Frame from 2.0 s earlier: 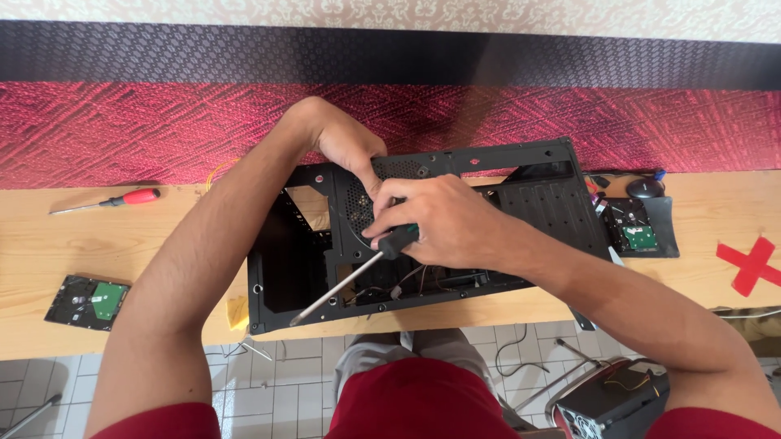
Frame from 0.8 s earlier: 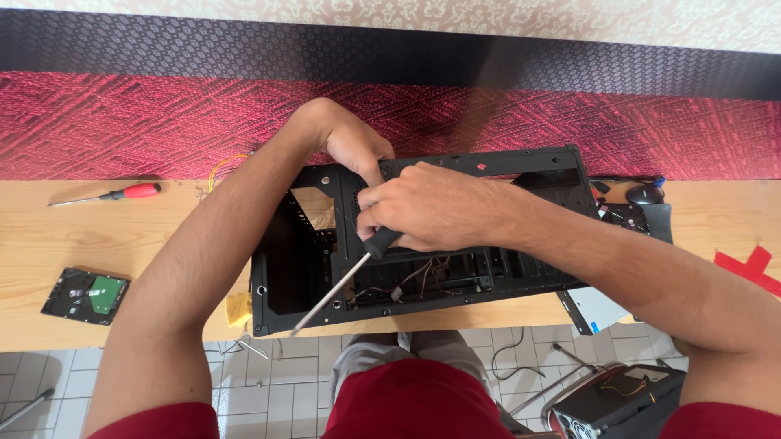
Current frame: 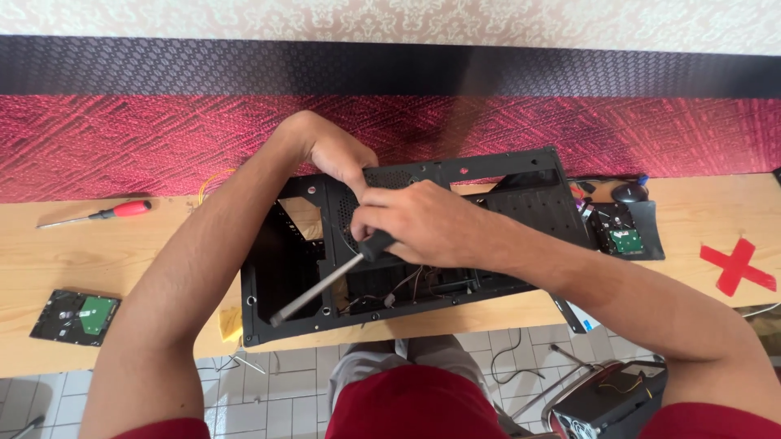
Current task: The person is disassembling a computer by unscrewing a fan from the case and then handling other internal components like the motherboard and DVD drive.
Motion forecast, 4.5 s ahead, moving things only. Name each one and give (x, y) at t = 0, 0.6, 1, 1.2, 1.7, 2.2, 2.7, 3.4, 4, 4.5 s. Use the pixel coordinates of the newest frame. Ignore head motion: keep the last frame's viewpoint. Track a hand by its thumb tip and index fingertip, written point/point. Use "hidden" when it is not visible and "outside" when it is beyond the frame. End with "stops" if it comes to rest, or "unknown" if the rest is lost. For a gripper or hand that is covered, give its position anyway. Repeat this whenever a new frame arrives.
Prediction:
black computer case: (409, 254) (421, 250) (417, 249) (416, 247) (408, 252) (406, 247) (407, 251) (419, 236) (395, 245) (396, 247)
black-handled screwdriver: (348, 266) (345, 293) (332, 277) (329, 268) (325, 277) (355, 297) (408, 203) (578, 312) (551, 288) (551, 287)
small black cooling fan: hidden hidden hidden hidden hidden hidden (364, 208) (374, 195) (339, 192) (337, 192)
left hand: (375, 227)/(357, 213) (380, 234)/(347, 216) (373, 226)/(349, 209) (373, 226)/(353, 211) (368, 225)/(354, 214) (366, 233)/(357, 222) (378, 221)/(370, 221) (399, 145)/(362, 160) (336, 177)/(325, 175) (330, 172)/(320, 175)
right hand: (377, 244)/(366, 235) (362, 243)/(359, 238) (362, 236)/(363, 231) (363, 235)/(363, 230) (360, 235)/(354, 228) (359, 248)/(352, 242) (455, 192)/(430, 173) (562, 305)/(559, 300) (534, 289)/(530, 291) (542, 287)/(542, 295)

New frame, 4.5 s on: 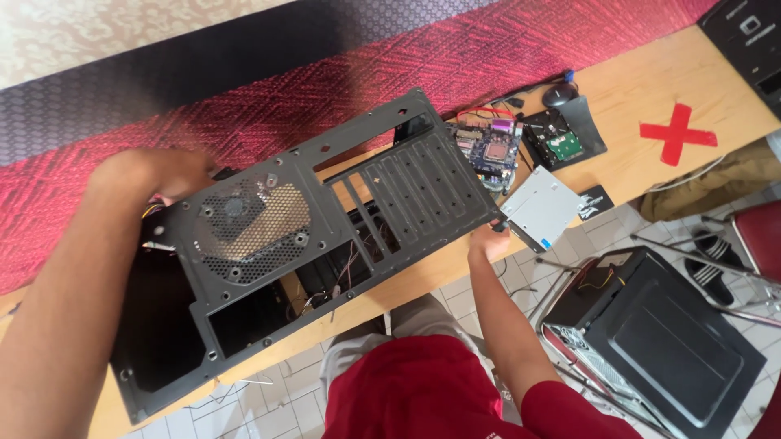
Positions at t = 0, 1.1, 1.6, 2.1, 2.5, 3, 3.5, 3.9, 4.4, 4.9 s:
black computer case: (307, 246) (305, 244) (305, 244) (303, 241) (306, 236) (309, 243) (310, 250) (340, 287) (371, 334) (363, 296)
black-handled screwdriver: (509, 216) (517, 223) (537, 226) (463, 96) (458, 93) (460, 100) (465, 104) (490, 144) (534, 213) (574, 273)
small black cooling fan: (232, 207) (225, 70) (138, 35) (59, 210) (16, 307) (118, 341) (145, 335) stops
left hand: (211, 191)/(207, 195) (213, 80)/(214, 71) (94, 46)/(80, 49) unknown
right hand: (499, 220)/(504, 226) (493, 224)/(493, 232) (519, 217)/(510, 222) (424, 153)/(427, 133) (422, 149)/(427, 130) (423, 155)/(427, 136) (428, 160)/(430, 142) (461, 194)/(474, 142) (520, 262)/(529, 225) (524, 284)/(539, 253)

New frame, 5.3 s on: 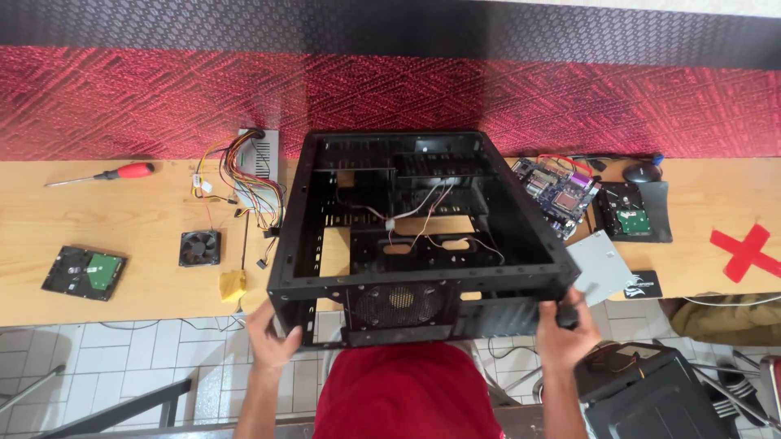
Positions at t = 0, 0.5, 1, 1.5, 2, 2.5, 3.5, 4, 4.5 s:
black-handled screwdriver: (578, 302) (533, 320) (531, 300) (496, 251) (511, 249) stops
thin white case wires: (419, 213) (419, 213) (419, 213) (424, 211) (424, 216) (449, 219) (456, 219) (450, 232) (471, 228)
left hand: (298, 325)/(295, 307) (316, 329)/(319, 317) (281, 283)/(287, 274) (404, 234)/(401, 200) (393, 241)/(394, 212) (454, 252)/(454, 245) (457, 246)/(471, 256) (453, 276)/(461, 279) (439, 256)/(452, 262)
right hand: (554, 300)/(561, 290) (508, 327)/(518, 324) (518, 331)/(528, 297) (494, 262)/(491, 257) (499, 257)/(495, 256) stops

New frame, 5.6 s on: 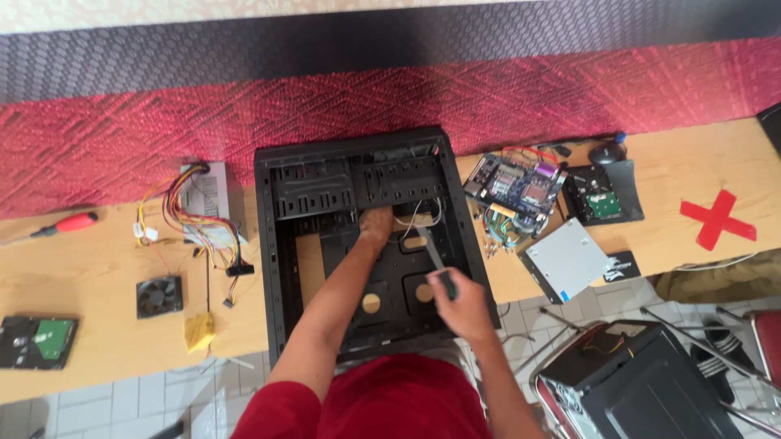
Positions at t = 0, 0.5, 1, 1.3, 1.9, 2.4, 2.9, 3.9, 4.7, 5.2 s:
black-handled screwdriver: (437, 262) (422, 264) (398, 266) (380, 281) (368, 278) (407, 261) (499, 249) hidden hidden hidden
thin white case wires: (417, 217) (412, 217) (386, 234) stops
left hand: (384, 206)/(380, 200) (385, 240)/(394, 221) (406, 297)/(397, 263) (384, 284)/(393, 282) (386, 288)/(387, 287) (345, 277)/(339, 250) (286, 285)/(257, 264) stops
right hand: (434, 279)/(432, 277) (421, 283)/(418, 280) (418, 293)/(405, 263) (397, 308)/(393, 284) (380, 293)/(375, 283) (412, 285)/(408, 271) (486, 255)/(499, 256) (480, 259)/(480, 253) (557, 213)/(584, 215) (572, 265)/(562, 289)

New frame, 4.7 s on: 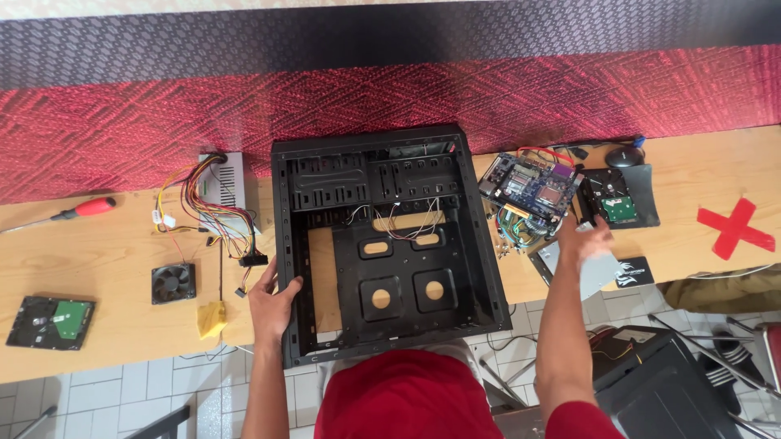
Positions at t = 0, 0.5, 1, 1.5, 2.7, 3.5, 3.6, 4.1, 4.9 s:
silver DVD drive: (581, 266) (578, 267) (580, 283) (598, 230) (363, 234) (351, 246) (352, 249) (376, 228) (346, 214)
left hand: (298, 280)/(274, 258) (300, 278)/(276, 256) (300, 277)/(275, 256) (331, 264)/(314, 225) (364, 226)/(337, 191) (300, 221)/(345, 205) (302, 221)/(349, 205) (299, 217)/(366, 202) (311, 224)/(333, 206)
right hand: (571, 216)/(598, 219) (585, 269)/(573, 293) (595, 284)/(587, 320) (583, 237)/(593, 244) (393, 238)/(410, 223) (394, 241)/(418, 202) (392, 242)/(413, 209) (412, 228)/(421, 232) (611, 293)/(606, 300)

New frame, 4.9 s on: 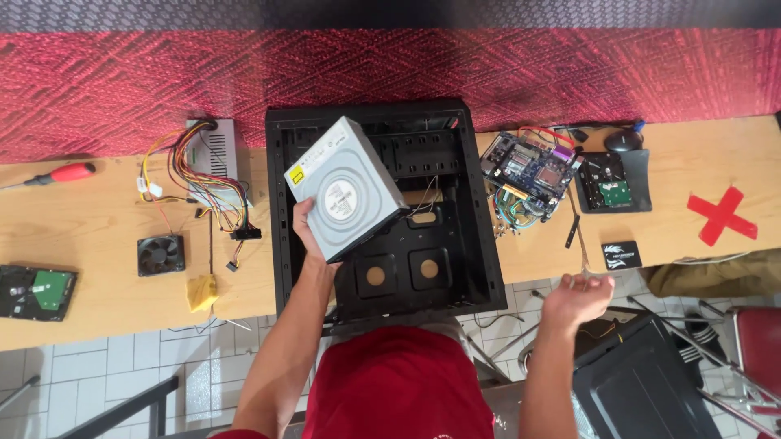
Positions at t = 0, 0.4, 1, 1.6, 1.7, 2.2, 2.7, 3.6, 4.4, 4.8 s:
black computer case: (382, 211) (382, 211) (382, 211) (382, 211) (382, 211) (384, 215) (384, 216) (382, 215) (375, 226) (383, 230)
silver DVD drive: (345, 189) (349, 194) (404, 226) (399, 239) (414, 223) (471, 216) (480, 212) (482, 209) (560, 255) (616, 264)
left hand: (306, 199)/(329, 180) (316, 201)/(336, 181) (396, 244)/(397, 221) (375, 259)/(350, 224) (384, 287)/(363, 254) (386, 332)/(384, 319) (387, 332)/(390, 319) (324, 169)/(333, 173) (303, 164)/(326, 163) (306, 162)/(335, 157)
right hand: (604, 276)/(598, 283) (484, 233)/(484, 230) (424, 230)/(419, 235) (432, 222)/(432, 229) (449, 216)/(440, 222) (514, 215)/(497, 203) (523, 216)/(514, 204) (524, 216)/(519, 210) (548, 265)/(524, 240) (620, 286)/(586, 266)

